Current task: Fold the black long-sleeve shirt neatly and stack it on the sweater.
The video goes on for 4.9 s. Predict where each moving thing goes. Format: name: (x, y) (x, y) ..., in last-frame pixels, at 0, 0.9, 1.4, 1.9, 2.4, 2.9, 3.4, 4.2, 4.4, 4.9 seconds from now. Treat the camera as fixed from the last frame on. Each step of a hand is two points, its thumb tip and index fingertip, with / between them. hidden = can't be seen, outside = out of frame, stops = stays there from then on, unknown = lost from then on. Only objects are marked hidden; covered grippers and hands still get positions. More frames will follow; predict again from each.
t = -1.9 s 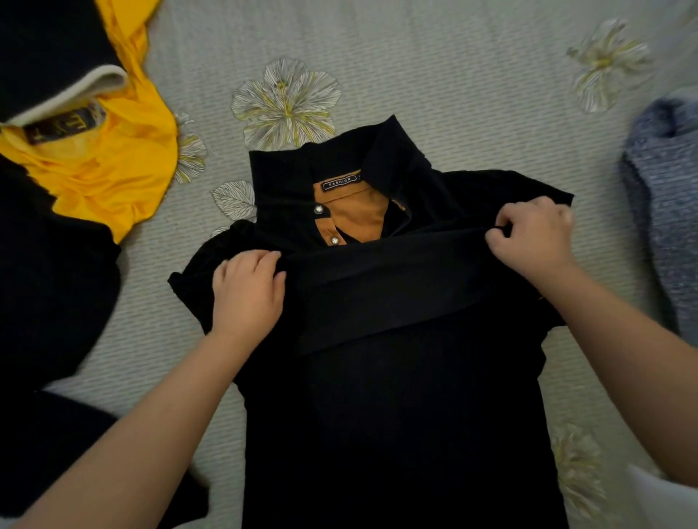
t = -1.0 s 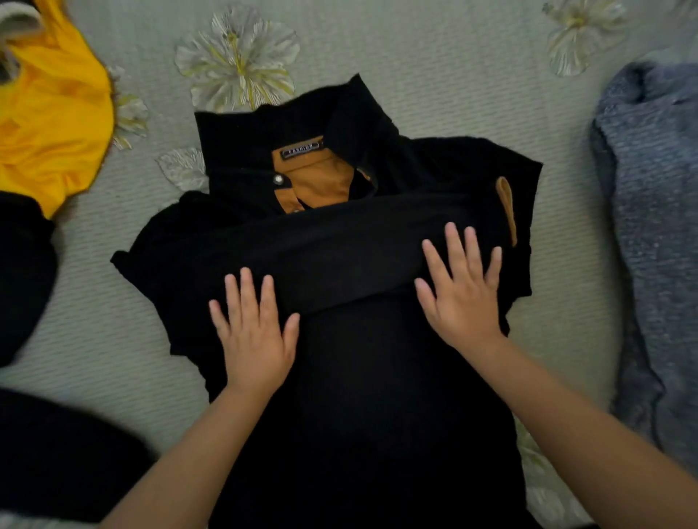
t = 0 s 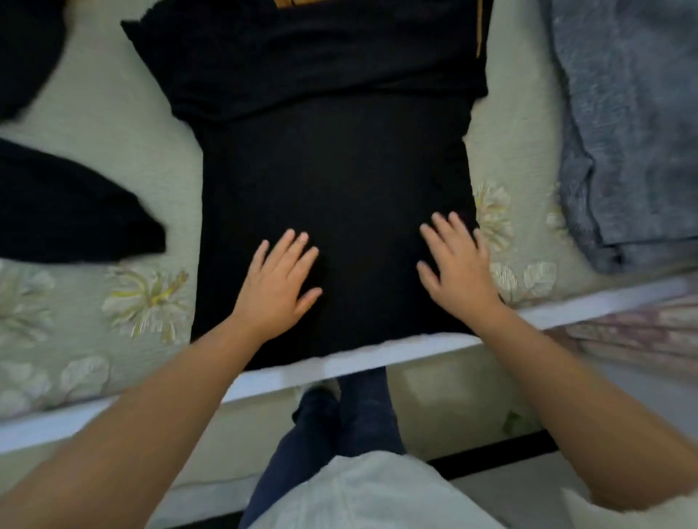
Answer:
black collared shirt with orange trim: (333, 164) (332, 175) (331, 226) (328, 158) (331, 61) (327, 90) (320, 94) (322, 87) (323, 79) (333, 110)
left hand: (311, 294)/(306, 251) (211, 356)/(237, 309) (186, 421)/(228, 363) (137, 249)/(153, 193) (113, 0)/outside outside (267, 41)/(274, 45) (242, 215)/(236, 160) (204, 177)/(219, 169) (240, 242)/(249, 189)
right hand: (420, 268)/(423, 229) (506, 321)/(478, 284) (473, 385)/(440, 349) (550, 225)/(535, 176) outside outside (350, 55)/(336, 34) (404, 195)/(399, 154) (454, 176)/(427, 148) (460, 198)/(442, 155)

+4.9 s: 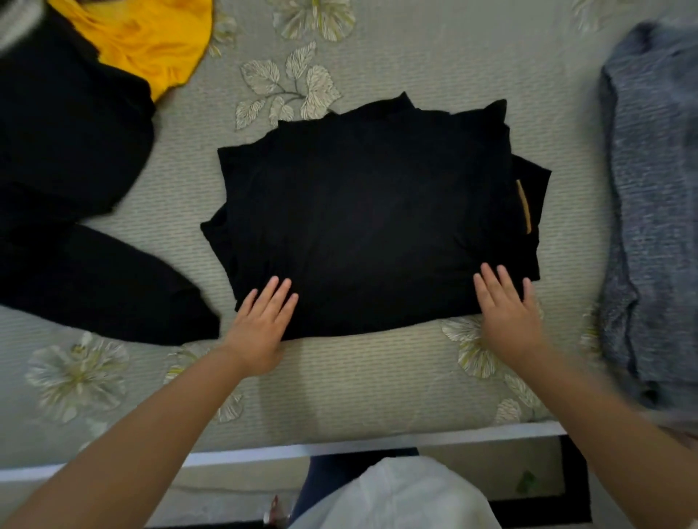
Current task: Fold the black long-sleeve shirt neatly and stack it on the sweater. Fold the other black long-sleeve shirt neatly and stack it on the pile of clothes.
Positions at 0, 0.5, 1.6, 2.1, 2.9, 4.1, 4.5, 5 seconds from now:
black collared shirt with orange trim: (376, 218) (413, 210) (423, 234) (276, 237) (271, 222) outside outside outside
left hand: (281, 336)/(293, 286) (370, 256)/(379, 235) (398, 153)/(416, 147) (192, 216)/(219, 198) (237, 235)/(272, 227) outside (649, 247)/outside (501, 215)/(525, 172)
right hand: (492, 312)/(479, 267) (499, 278)/(538, 277) (397, 279)/(403, 261) (221, 348)/(246, 318) (286, 332)/(299, 296) outside (674, 303)/outside (550, 268)/(577, 235)

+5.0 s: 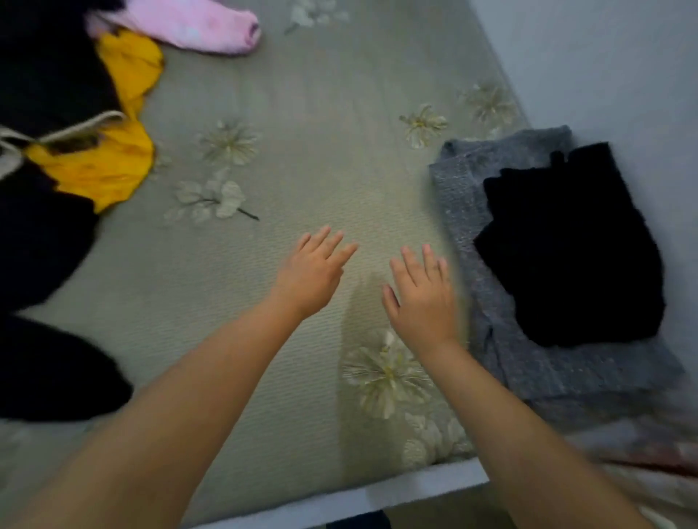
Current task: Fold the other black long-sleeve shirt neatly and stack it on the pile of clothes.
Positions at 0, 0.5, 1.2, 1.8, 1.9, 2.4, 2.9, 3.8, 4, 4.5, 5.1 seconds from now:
black crew-neck long-sleeve shirt: (38, 256) (38, 256) (38, 256) (38, 256) (33, 240) outside outside outside outside outside outside
left hand: (342, 263)/(354, 232) outside outside outside outside outside outside outside outside outside unknown
right hand: (389, 300)/(398, 271) outside outside outside outside outside outside outside outside outside unknown

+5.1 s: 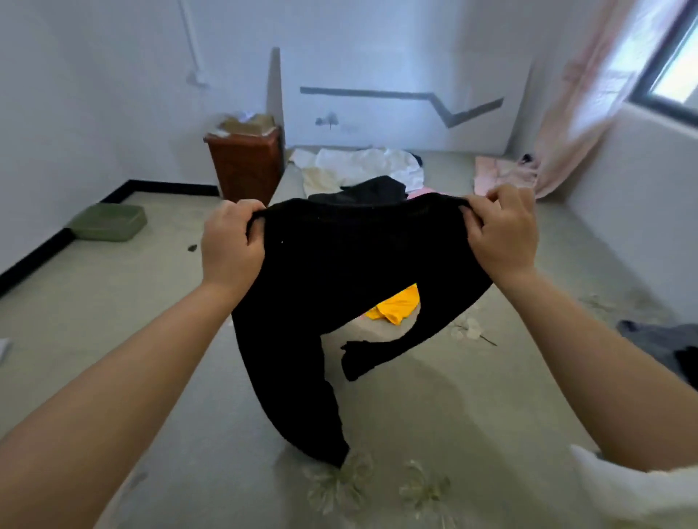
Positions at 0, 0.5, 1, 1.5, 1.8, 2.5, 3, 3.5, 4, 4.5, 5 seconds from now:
black crew-neck long-sleeve shirt: (349, 267) (453, 322) (462, 461) (434, 432) (425, 426) (414, 413) (419, 428) (422, 411) (414, 424) (413, 402) (399, 401)
left hand: (253, 215)/(260, 208) (341, 106)/(317, 122) (345, 263)/(332, 236) (362, 296)/(361, 296) (364, 308)/(361, 307) (391, 329)/(385, 312) (415, 378)/(407, 359) (413, 354)/(401, 337) (413, 352)/(400, 336) (412, 356)/(408, 338) (465, 467)/(458, 472)
right hand: (468, 200)/(469, 200) outside outside (542, 303)/(547, 310) (503, 316)/(503, 317) (450, 346)/(451, 332) (483, 389)/(488, 384) (455, 329)/(467, 319) (467, 318)/(475, 317) (505, 463)/(474, 443) (508, 439)/(500, 432)

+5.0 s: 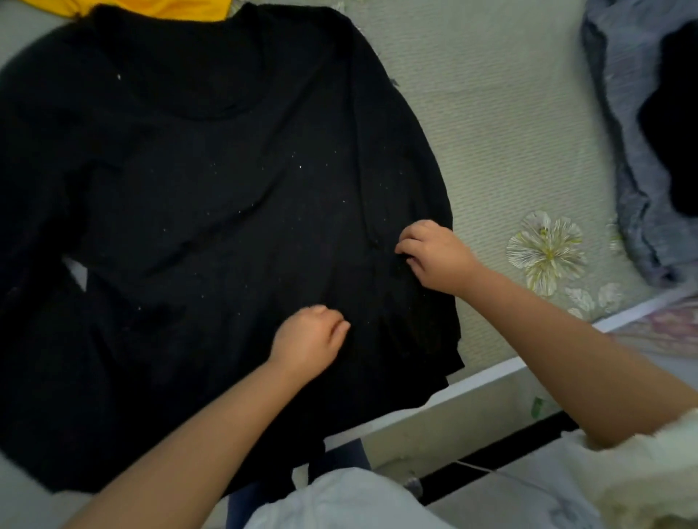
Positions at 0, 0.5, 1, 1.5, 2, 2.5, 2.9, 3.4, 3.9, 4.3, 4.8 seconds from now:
black crew-neck long-sleeve shirt: (234, 240) (238, 272) (220, 251) (234, 268) (218, 207) (231, 209) (219, 197) (242, 200) (278, 184) (295, 178) (267, 194)
left hand: (346, 321)/(338, 322) (387, 336)/(390, 352) (275, 300)/(278, 308) (157, 236)/(163, 227) outside (148, 167)/(140, 138) (145, 169)/(129, 174) (209, 130)/(198, 97) (338, 65)/(332, 36) (370, 32)/(367, 36) (306, 123)/(304, 94)
right hand: (409, 256)/(398, 245) (455, 303)/(438, 284) (353, 210)/(360, 216) (341, 183)/(338, 175) (276, 86)/(276, 51) (337, 50)/(328, 44) (350, 21)/(353, 5) (383, 149)/(377, 115) (394, 157)/(398, 141) (401, 157)/(404, 143) (396, 152)/(404, 127)

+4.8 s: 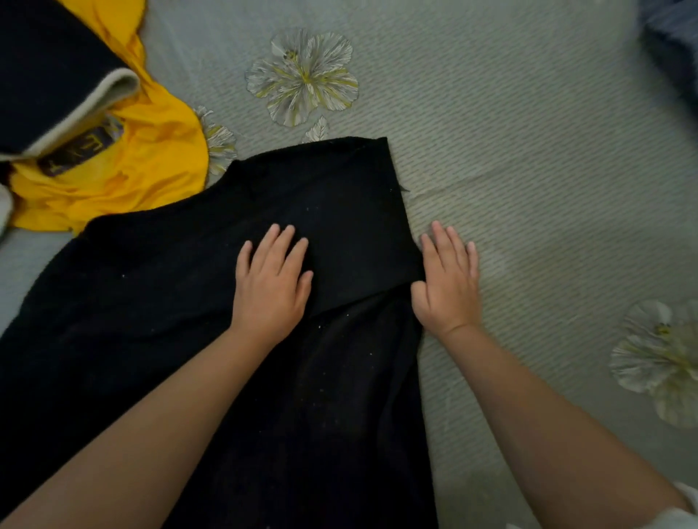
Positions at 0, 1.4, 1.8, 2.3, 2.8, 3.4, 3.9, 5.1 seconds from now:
black crew-neck long-sleeve shirt: (273, 371) outside outside (240, 443) (231, 394) (246, 387) (231, 397) (241, 404)
left hand: (305, 269)/(297, 234) outside outside (82, 420)/(97, 385) (104, 287)/(107, 276) (129, 416)/(143, 357) (71, 398)/(103, 358) (150, 399)/(135, 366)
right hand: (419, 280)/(424, 232) (159, 499)/(140, 448) (334, 341)/(343, 298) (332, 327)/(352, 277) (354, 217)/(365, 214) (365, 225)/(368, 198) (346, 263)/(353, 241) (262, 329)/(283, 283)

